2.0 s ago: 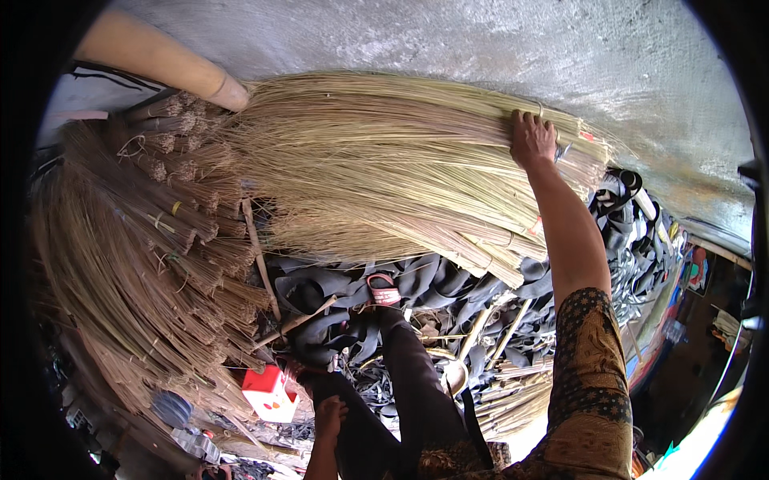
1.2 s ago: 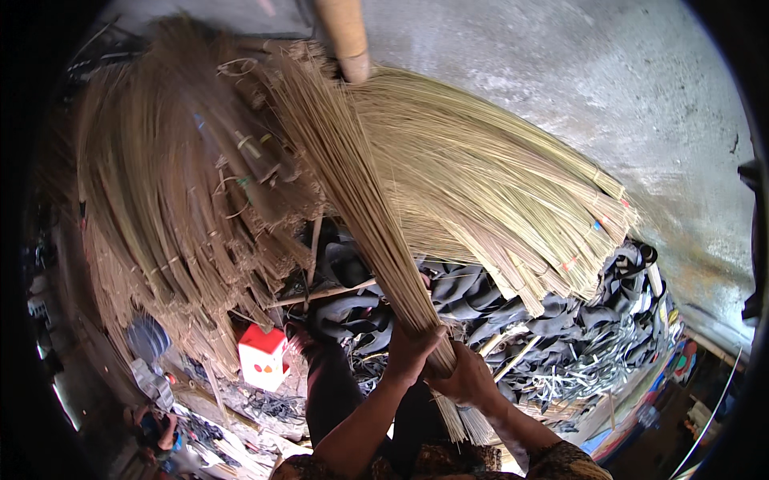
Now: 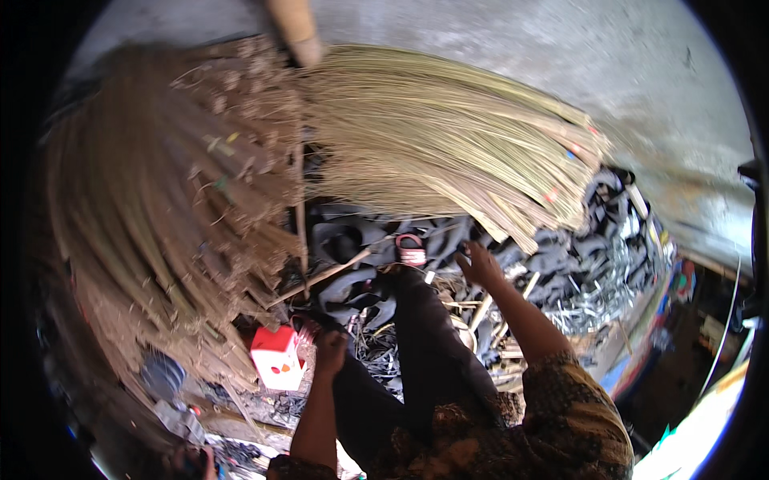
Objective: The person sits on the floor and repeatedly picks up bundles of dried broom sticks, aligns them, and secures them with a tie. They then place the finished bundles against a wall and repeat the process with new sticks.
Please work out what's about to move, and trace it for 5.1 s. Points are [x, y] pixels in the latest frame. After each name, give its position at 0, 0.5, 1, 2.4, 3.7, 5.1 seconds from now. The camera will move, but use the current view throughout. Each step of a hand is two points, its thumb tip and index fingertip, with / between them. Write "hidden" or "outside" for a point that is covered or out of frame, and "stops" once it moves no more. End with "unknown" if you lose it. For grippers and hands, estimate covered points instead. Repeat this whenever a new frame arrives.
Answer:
straw-colored broom stick bunch: hidden [484, 109] [487, 113] [309, 204] hidden hidden
left hand: [342, 335]/[340, 334] [351, 329]/[350, 330] [361, 341]/[358, 342] [147, 392]/[127, 360] [334, 314]/[335, 315] [402, 304]/[396, 303]
right hand: [456, 258]/[465, 240] [534, 169]/[548, 150] [544, 143]/[542, 122] [457, 325]/[462, 294] [447, 229]/[461, 213] [520, 216]/[528, 197]

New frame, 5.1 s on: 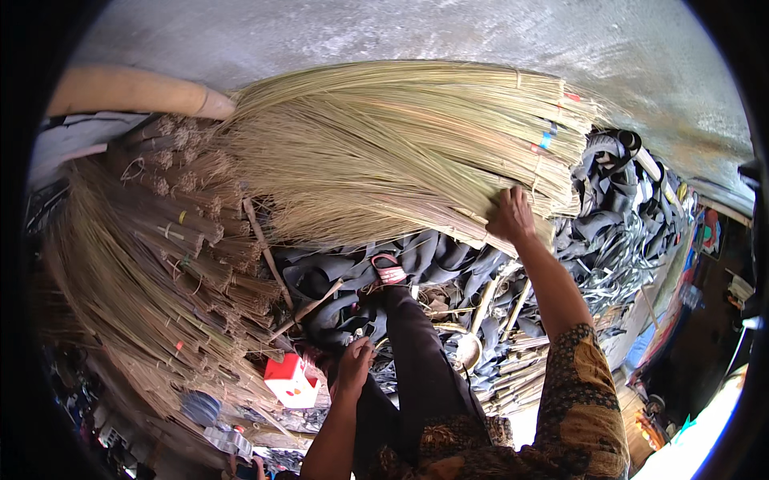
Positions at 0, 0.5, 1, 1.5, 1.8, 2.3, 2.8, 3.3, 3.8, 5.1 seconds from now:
greenish broom stick bunch: [402, 168] [265, 300] [135, 380] hidden hidden hidden hidden hidden hidden hidden
greenish broom stick bunch: hidden hidden hidden hidden [414, 168] [414, 168] [405, 174] [330, 282] [181, 320] hidden
left hand: [369, 343]/[368, 338] [380, 350]/[361, 322] [143, 385]/[144, 384] [327, 368]/[327, 365] [387, 367]/[386, 360] [346, 365]/[345, 363] [360, 345]/[360, 342] [382, 337]/[381, 316] [267, 410]/[246, 380] [390, 374]/[387, 367]
right hand: [493, 223]/[502, 198] [402, 394]/[401, 343] [367, 363]/[359, 330] [443, 264]/[453, 242] [492, 220]/[509, 187] [483, 214]/[491, 169] [482, 215]/[487, 181] [410, 393]/[420, 345] [294, 438]/[269, 383] [467, 230]/[487, 199]

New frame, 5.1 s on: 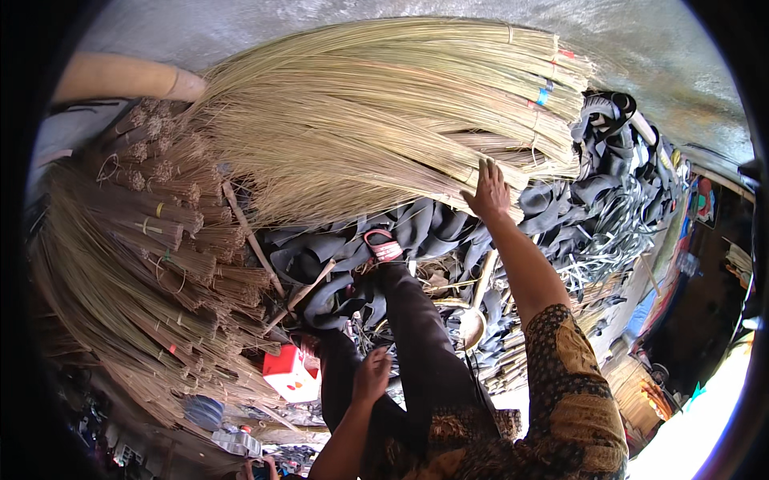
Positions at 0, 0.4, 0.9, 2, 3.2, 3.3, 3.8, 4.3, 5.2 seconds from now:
straw-colored broom stick bunch: [384, 168] [380, 159] [377, 163] [166, 368] hidden hidden hidden hidden hidden
pale green broom stick bunch: hidden hidden hidden [217, 277] [354, 171] [367, 165] [398, 122] [383, 137] [371, 143]
left hand: [395, 358]/[390, 350] [355, 330]/[352, 322] [348, 302]/[349, 296] [154, 394]/[155, 374] [345, 338]/[349, 338] [339, 337]/[343, 337] [350, 329]/[355, 329] [345, 332]/[350, 333] [360, 318]/[367, 318]
right hand: [464, 196]/[484, 162] [459, 201]/[470, 171] [451, 199]/[460, 171] [316, 407]/[297, 362] [436, 206]/[442, 184] [450, 202]/[455, 176] [495, 142]/[505, 104] [471, 173]/[482, 126] [449, 189]/[462, 144]

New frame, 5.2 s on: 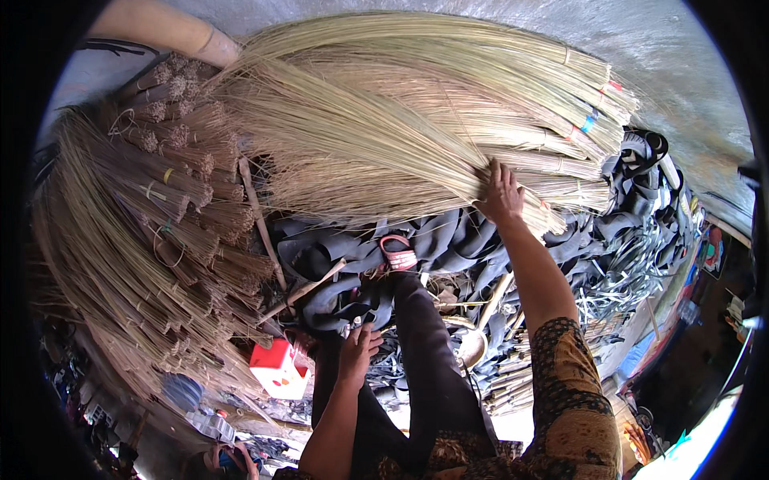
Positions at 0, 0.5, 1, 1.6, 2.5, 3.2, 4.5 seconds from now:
pale green broom stick bunch: [402, 144] [396, 142] [399, 172] [281, 203] [108, 285] hidden hidden
thin green broom stick bundle: hidden hidden hidden hidden hidden [442, 197] [402, 138]
left hand: [366, 326]/[372, 326] [358, 339]/[364, 339] [381, 326]/[376, 316] [394, 407]/[335, 353] [261, 384]/[268, 374] [218, 258]/[233, 252] [386, 223]/[385, 214]
right hand: [477, 204]/[498, 159] [476, 191]/[490, 166] [453, 240]/[468, 215] [354, 396]/[347, 346] [274, 287]/[286, 258] [549, 208]/[566, 190] [482, 192]/[487, 180]

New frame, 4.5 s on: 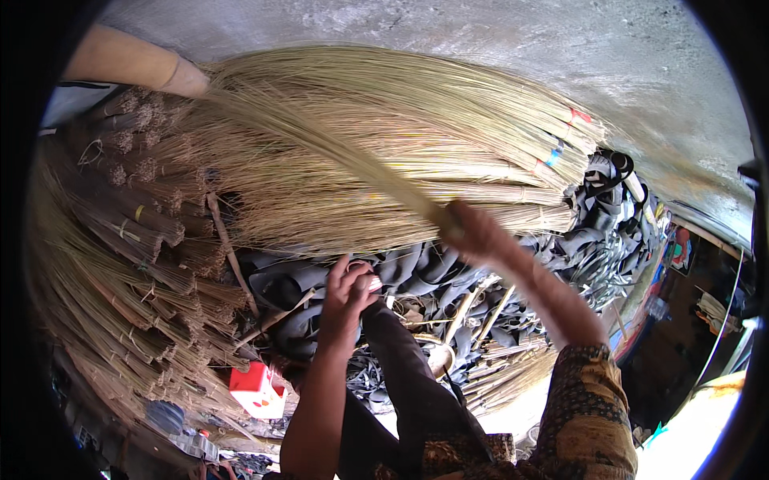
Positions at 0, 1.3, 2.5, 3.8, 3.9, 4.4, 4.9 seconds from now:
thin green broom stick bundle: [367, 168] [307, 272] hidden hidden hidden hidden hidden
broom stick bundle with blue and red ties: [433, 102] [393, 199] [79, 286] stops
straw-colored broom stick bundle: hidden hidden hidden [398, 210] [412, 221] [420, 222] [426, 252]
left hand: [355, 275]/[353, 258] [368, 324]/[365, 318] [134, 451]/[127, 435] [446, 409]/[446, 400] stops
right hand: [445, 234]/[450, 220] [442, 289]/[447, 264] [158, 396]/[149, 362] [484, 204]/[485, 183] [484, 215]/[486, 194] [489, 225]/[489, 202] [487, 275]/[490, 253]

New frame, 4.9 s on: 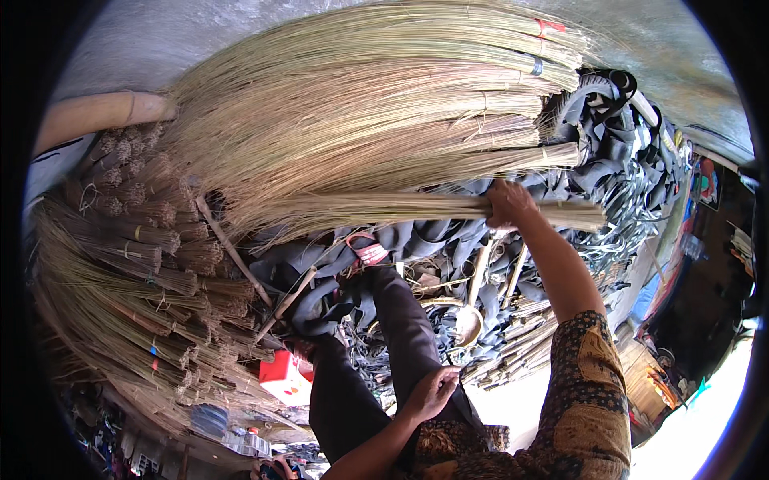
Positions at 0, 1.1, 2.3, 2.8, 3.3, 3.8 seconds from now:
straw-colored broom stick bundle: [421, 209] [132, 316] hidden hidden hidden hidden
thin pale broom stick bundle: [427, 172] [427, 172] [427, 172] [427, 172] [415, 198] [366, 236]
left hand: [458, 380]/[458, 370] [307, 420]/[249, 382] [447, 378]/[445, 372] [445, 378]/[446, 372] [447, 375]/[447, 369] [447, 370]/[444, 365]
right hand: [491, 223]/[491, 198] [223, 425]/[211, 395] [463, 226]/[477, 205] [489, 174]/[488, 152] [490, 187]/[478, 161] [495, 274]/[477, 241]

